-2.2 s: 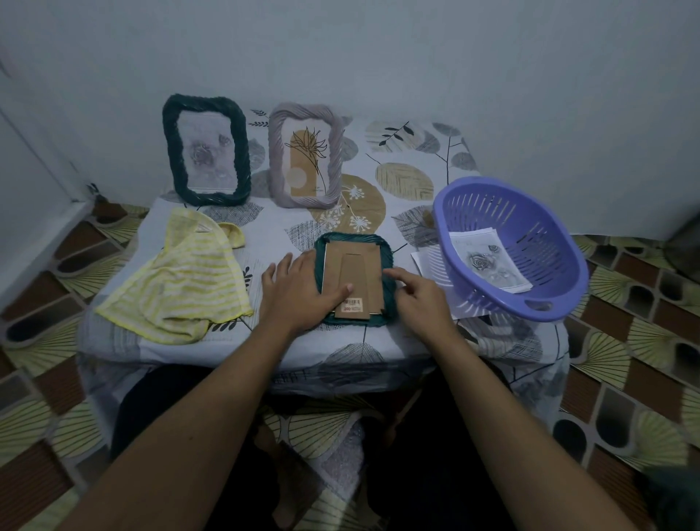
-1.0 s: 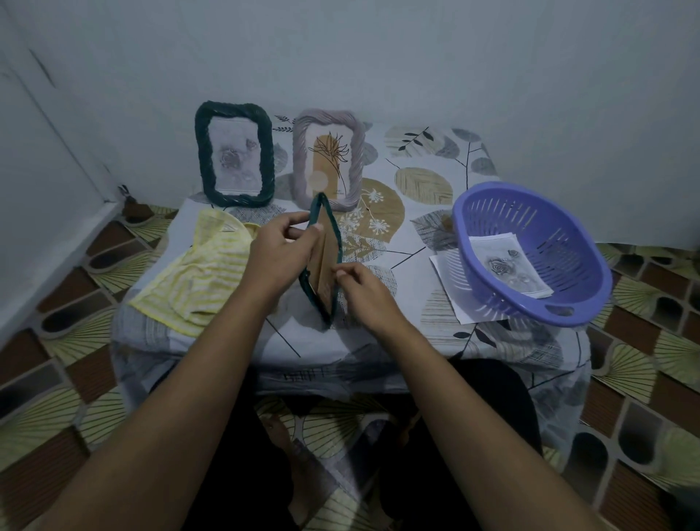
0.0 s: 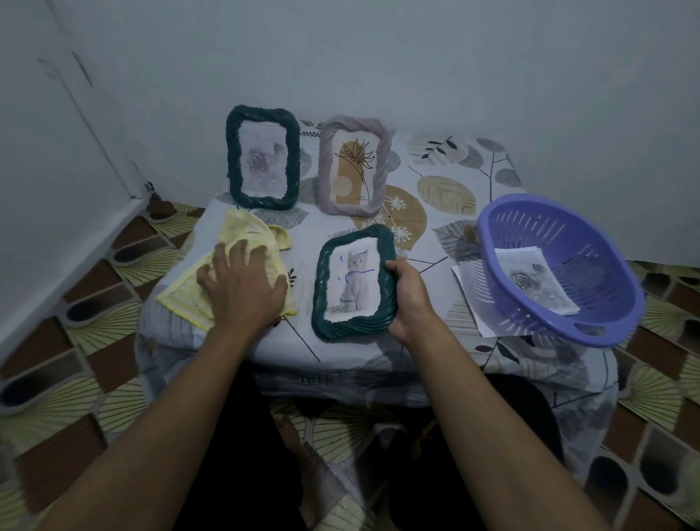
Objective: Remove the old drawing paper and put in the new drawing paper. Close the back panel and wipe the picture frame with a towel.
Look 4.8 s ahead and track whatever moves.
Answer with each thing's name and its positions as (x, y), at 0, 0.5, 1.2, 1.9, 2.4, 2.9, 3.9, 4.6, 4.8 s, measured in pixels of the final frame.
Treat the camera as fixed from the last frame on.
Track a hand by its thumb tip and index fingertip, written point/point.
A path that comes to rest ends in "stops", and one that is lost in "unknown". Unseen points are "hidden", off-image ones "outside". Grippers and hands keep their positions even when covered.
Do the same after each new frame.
green picture frame with cat drawing: (354, 281) (351, 276) (365, 275) (372, 277) (367, 277) (386, 265) (373, 273) (385, 244) (375, 252)
yellow striped towel: (230, 274) (237, 268) (288, 275) (307, 266) (278, 278) (291, 304) (297, 294) (302, 298) (292, 290)
left hand: (282, 278)/(260, 251) (258, 259)/(257, 254) (368, 274)/(361, 236) (369, 278)/(373, 238) (345, 249)/(325, 214) (346, 270)/(346, 284) (359, 300)/(346, 258) (356, 287)/(331, 251) (344, 260)/(319, 228)
right hand: (382, 267)/(363, 262) (378, 256)/(366, 248) (394, 248)/(370, 245) (399, 245)/(376, 241) (402, 254)/(379, 248) (421, 253)/(405, 253) (410, 253)/(388, 252) (427, 227)/(402, 225) (419, 231)/(393, 229)

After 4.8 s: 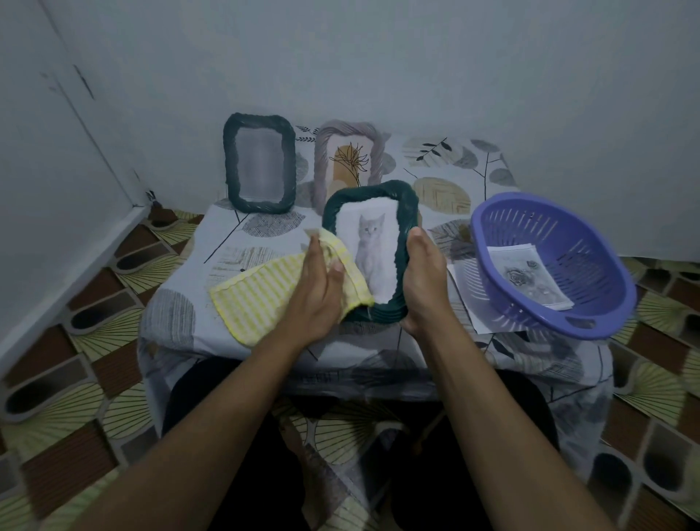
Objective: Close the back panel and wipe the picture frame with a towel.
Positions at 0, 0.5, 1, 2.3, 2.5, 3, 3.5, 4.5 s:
green picture frame with cat drawing: (369, 252) (367, 254) (344, 276) (360, 281) (361, 288) (368, 268) (363, 261) (373, 263)
yellow striped towel: (287, 289) (283, 288) (276, 275) (271, 298) (271, 302) (294, 296) (288, 282) (316, 268)
left hand: (338, 260)/(314, 230) (333, 252)/(313, 232) (313, 222)/(307, 213) (308, 242)/(308, 230) (312, 254)/(314, 229) (348, 292)/(324, 252) (330, 255)/(308, 222) (381, 278)/(381, 240)
right hand: (410, 230)/(385, 229) (408, 238)/(386, 232) (387, 253)/(363, 251) (407, 251)/(379, 254) (415, 240)/(376, 254) (428, 244)/(397, 247) (421, 237)/(393, 240) (435, 244)/(404, 242)

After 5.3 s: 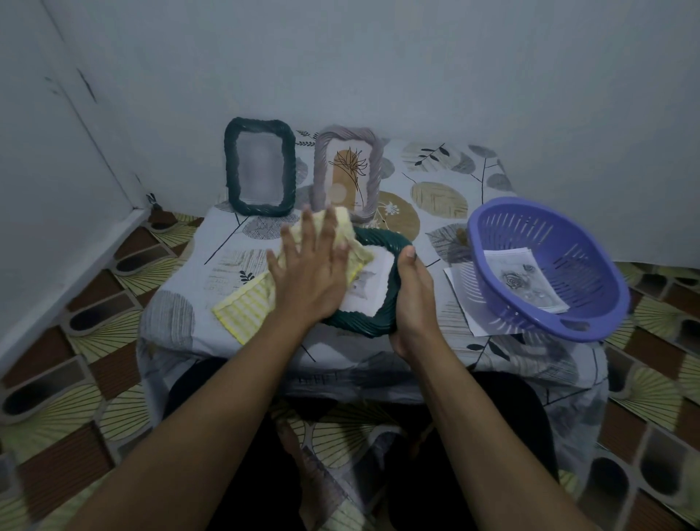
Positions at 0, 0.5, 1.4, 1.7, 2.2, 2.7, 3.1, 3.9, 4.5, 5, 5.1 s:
green picture frame with cat drawing: (354, 278) (359, 275) (367, 266) (349, 274) (353, 281) (347, 281) (359, 283) (356, 237) (361, 269) (383, 253) (378, 255)
yellow striped towel: (291, 281) (313, 284) (290, 283) (290, 280) (287, 285) (276, 291) (316, 292) (287, 297) (286, 292) (300, 297) (307, 293)
left hand: (344, 240)/(329, 204) (373, 286)/(372, 243) (337, 275)/(328, 235) (343, 249)/(311, 216) (335, 284)/(330, 243) (314, 245)/(287, 221) (377, 298)/(387, 257) (330, 256)/(303, 240) (331, 249)/(318, 234) (361, 286)/(349, 246) (375, 289)/(365, 247)
right hand: (406, 236)/(389, 241) (409, 238)/(387, 243) (423, 233)/(398, 239) (398, 238)/(375, 244) (408, 243)/(382, 252) (398, 242)/(370, 251) (402, 244)/(376, 249) (402, 248)/(394, 238) (407, 248)/(365, 245) (423, 242)/(383, 232) (417, 241)/(377, 235)

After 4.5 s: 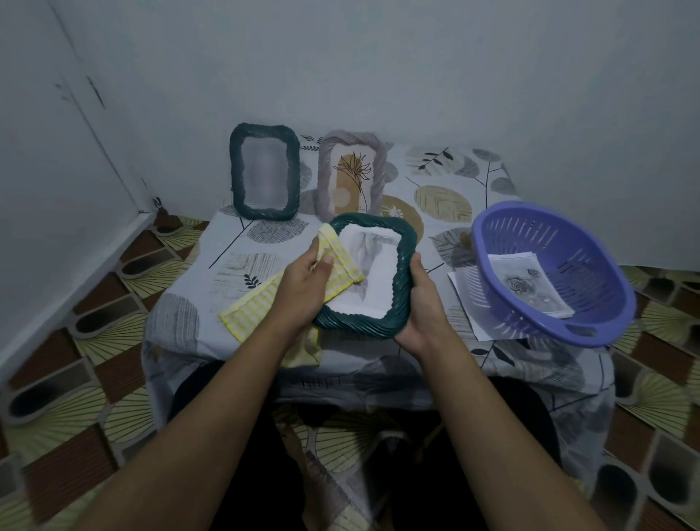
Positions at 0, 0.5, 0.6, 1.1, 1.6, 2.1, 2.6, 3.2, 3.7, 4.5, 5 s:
green picture frame with cat drawing: (365, 274) (387, 257) (382, 259) (368, 261) (366, 268) (381, 259) (362, 265) (355, 272) (366, 273) (349, 283) (369, 269)
yellow striped towel: (290, 296) (304, 301) (311, 297) (311, 287) (307, 287) (319, 291) (317, 277) (305, 277) (310, 279) (299, 276) (319, 287)
left hand: (336, 253)/(322, 239) (365, 291)/(353, 251) (379, 293)/(369, 252) (383, 274)/(378, 235) (372, 271)/(350, 226) (386, 317)/(380, 265) (385, 273)/(377, 225) (363, 246)/(348, 206) (361, 271)/(359, 229) (349, 243)/(326, 204) (371, 305)/(369, 256)
right hand: (411, 253)/(369, 249) (427, 246)/(387, 237) (421, 245)/(381, 239) (399, 243)/(362, 242) (403, 252)/(356, 244) (418, 243)/(386, 241) (397, 247)/(362, 243) (396, 249)/(363, 250) (405, 249)/(371, 252) (388, 256)/(356, 258) (405, 246)/(374, 253)

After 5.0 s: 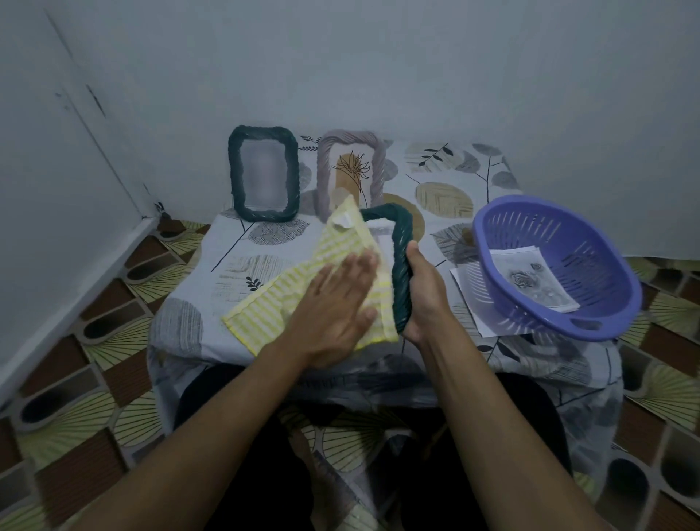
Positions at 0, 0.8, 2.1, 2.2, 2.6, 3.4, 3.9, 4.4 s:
green picture frame with cat drawing: (370, 268) (389, 254) (381, 262) (385, 263) (408, 268) (379, 278) (368, 276) (368, 270)
yellow striped towel: (319, 288) (297, 306) (312, 291) (313, 292) (286, 299) (237, 294) (231, 292) (231, 292)
left hand: (372, 304)/(369, 255) (348, 271)/(335, 252) (394, 290)/(393, 254) (396, 292)/(402, 258) (343, 295)/(345, 268) (287, 281)/(292, 272) (328, 282)/(326, 246) (338, 248)/(329, 226)
right hand: (406, 244)/(374, 252) (429, 247)/(405, 240) (427, 250)/(394, 257) (430, 252)/(397, 258) (457, 259)/(428, 258) (429, 270)/(406, 269) (407, 278)/(408, 277) (396, 258)/(374, 273)

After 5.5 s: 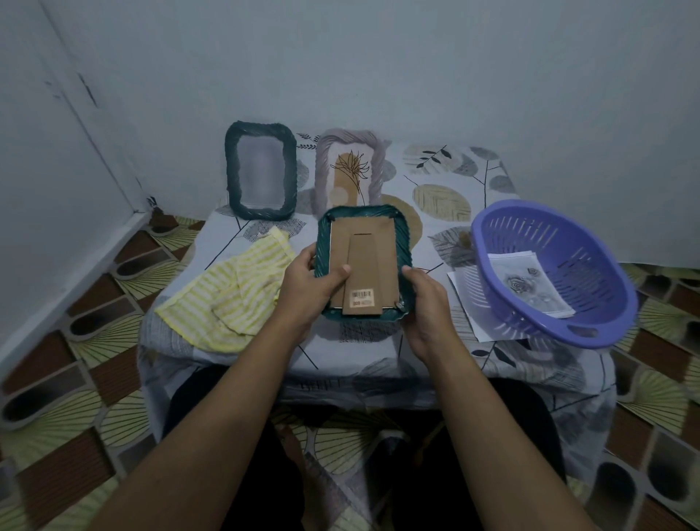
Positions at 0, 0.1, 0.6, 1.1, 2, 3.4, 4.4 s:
green picture frame with cat drawing: (363, 263) (361, 263) (359, 257) (363, 249) (396, 265) (397, 228) (437, 186)
left hand: (346, 267)/(335, 244) (346, 266)/(335, 241) (366, 269)/(333, 246) (365, 258)/(340, 246) (363, 269)/(374, 280) (360, 202)/(375, 211) (399, 164)/(429, 176)
right hand: (398, 270)/(391, 269) (395, 272)/(386, 269) (380, 278)/(382, 269) (387, 275)/(390, 263) (393, 267)/(373, 272) (434, 226)/(438, 208) (470, 196)/(471, 180)

